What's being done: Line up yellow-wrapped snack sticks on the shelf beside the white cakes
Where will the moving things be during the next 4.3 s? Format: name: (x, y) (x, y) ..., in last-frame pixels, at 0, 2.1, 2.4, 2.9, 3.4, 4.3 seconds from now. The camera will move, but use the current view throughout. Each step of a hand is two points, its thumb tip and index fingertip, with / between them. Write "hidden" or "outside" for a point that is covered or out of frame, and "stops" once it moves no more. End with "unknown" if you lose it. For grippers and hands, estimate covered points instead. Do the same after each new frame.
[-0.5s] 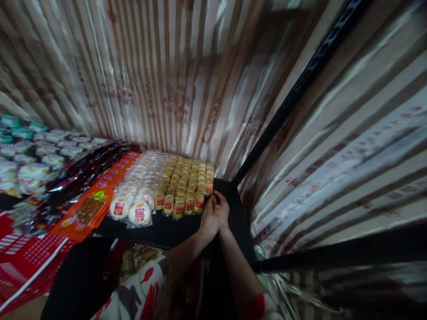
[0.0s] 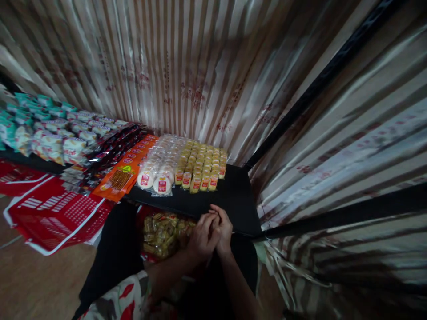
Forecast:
yellow-wrapped snack stick: hidden hidden (188, 235) (195, 235) (212, 238) (233, 198)
left hand: (218, 229)/(219, 217) (179, 227)/(185, 225) unknown
right hand: (215, 216)/(211, 207) (188, 228)/(186, 223) (194, 240)/(194, 229) (206, 240)/(204, 231) (221, 238)/(216, 240) (231, 201)/(233, 195)

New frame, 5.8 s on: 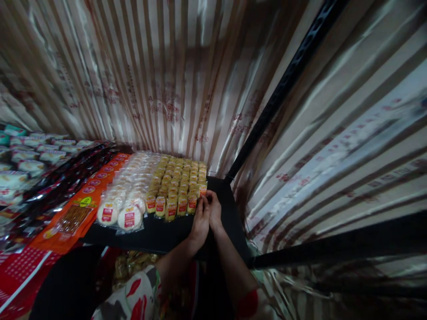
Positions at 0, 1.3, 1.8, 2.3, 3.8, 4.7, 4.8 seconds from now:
yellow-wrapped snack stick: hidden hidden hidden hidden (207, 210) (202, 198) (203, 198)
right hand: (204, 196)/(204, 193) (159, 275)/(157, 269) (159, 265)/(157, 265) unknown

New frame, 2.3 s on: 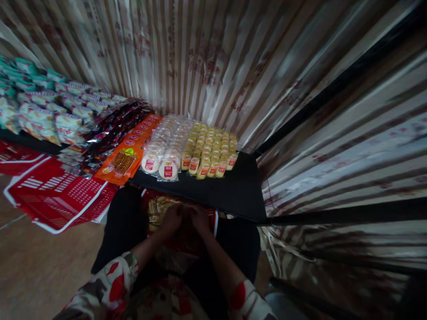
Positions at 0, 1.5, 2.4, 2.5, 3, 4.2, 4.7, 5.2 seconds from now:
yellow-wrapped snack stick: hidden (239, 177) (233, 166) stops
yellow-wrapped snack stick: hidden hidden hidden hidden hidden hidden (189, 217) (205, 217)
left hand: (182, 211)/(185, 207) (235, 190)/(238, 182) (233, 182)/(233, 174) (233, 182)/(234, 174) (231, 187)/(235, 180) (188, 225)/(187, 226) (182, 217)/(188, 212) (201, 207)/(203, 208)

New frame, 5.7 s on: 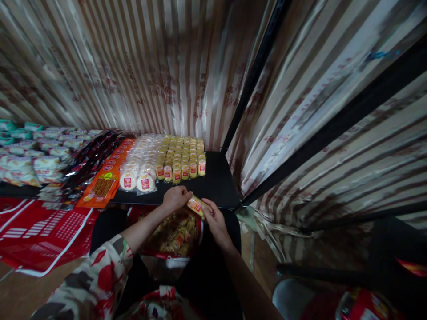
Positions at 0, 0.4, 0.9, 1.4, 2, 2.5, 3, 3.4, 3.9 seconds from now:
yellow-wrapped snack stick: (196, 205) (202, 199) (207, 173) (204, 172) stops
yellow-wrapped snack stick: hidden hidden hidden hidden hidden hidden hidden (173, 220) (188, 213)
left hand: (191, 192)/(186, 198) (200, 185)/(198, 190) (203, 187)/(208, 181) (201, 187)/(207, 179) (197, 190)/(204, 181) (178, 224)/(183, 226) unknown
right hand: (202, 206)/(201, 200) (203, 203)/(201, 198) (208, 181)/(209, 176) (206, 175)/(208, 170) (204, 174)/(207, 169) (191, 204)/(189, 202) (182, 239)/(175, 234) (178, 226)/(174, 218) (189, 213)/(188, 209)

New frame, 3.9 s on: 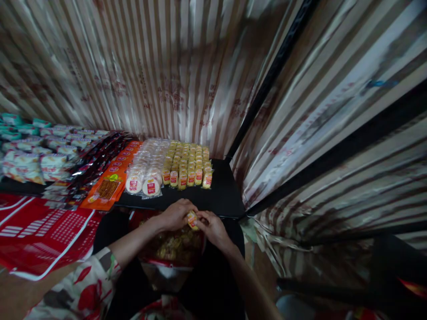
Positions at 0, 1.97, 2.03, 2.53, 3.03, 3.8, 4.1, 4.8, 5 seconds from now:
yellow-wrapped snack stick: (193, 220) (212, 154) stops
left hand: (190, 218)/(198, 215) (225, 161)/(228, 158) (225, 162)/(229, 158) unknown

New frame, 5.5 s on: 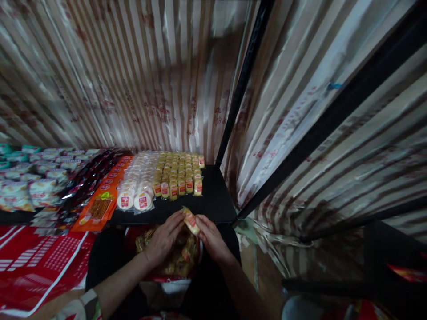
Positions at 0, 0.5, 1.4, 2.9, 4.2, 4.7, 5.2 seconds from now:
yellow-wrapped snack stick: (191, 221) (208, 187) (205, 163) (201, 164) stops
yellow-wrapped snack stick: hidden hidden hidden hidden hidden (164, 240) (184, 224)
left hand: (178, 233)/(188, 221) (199, 195)/(208, 188) (209, 168)/(209, 167) (186, 244)/(194, 235) (154, 251)/(156, 248) (159, 239)/(158, 237) (180, 220)/(179, 223)
right hand: (197, 220)/(193, 219) (210, 189)/(210, 185) (208, 169)/(206, 164) (189, 231)/(181, 226) (162, 250)/(155, 244) (168, 245)/(164, 236) (187, 225)/(186, 216)

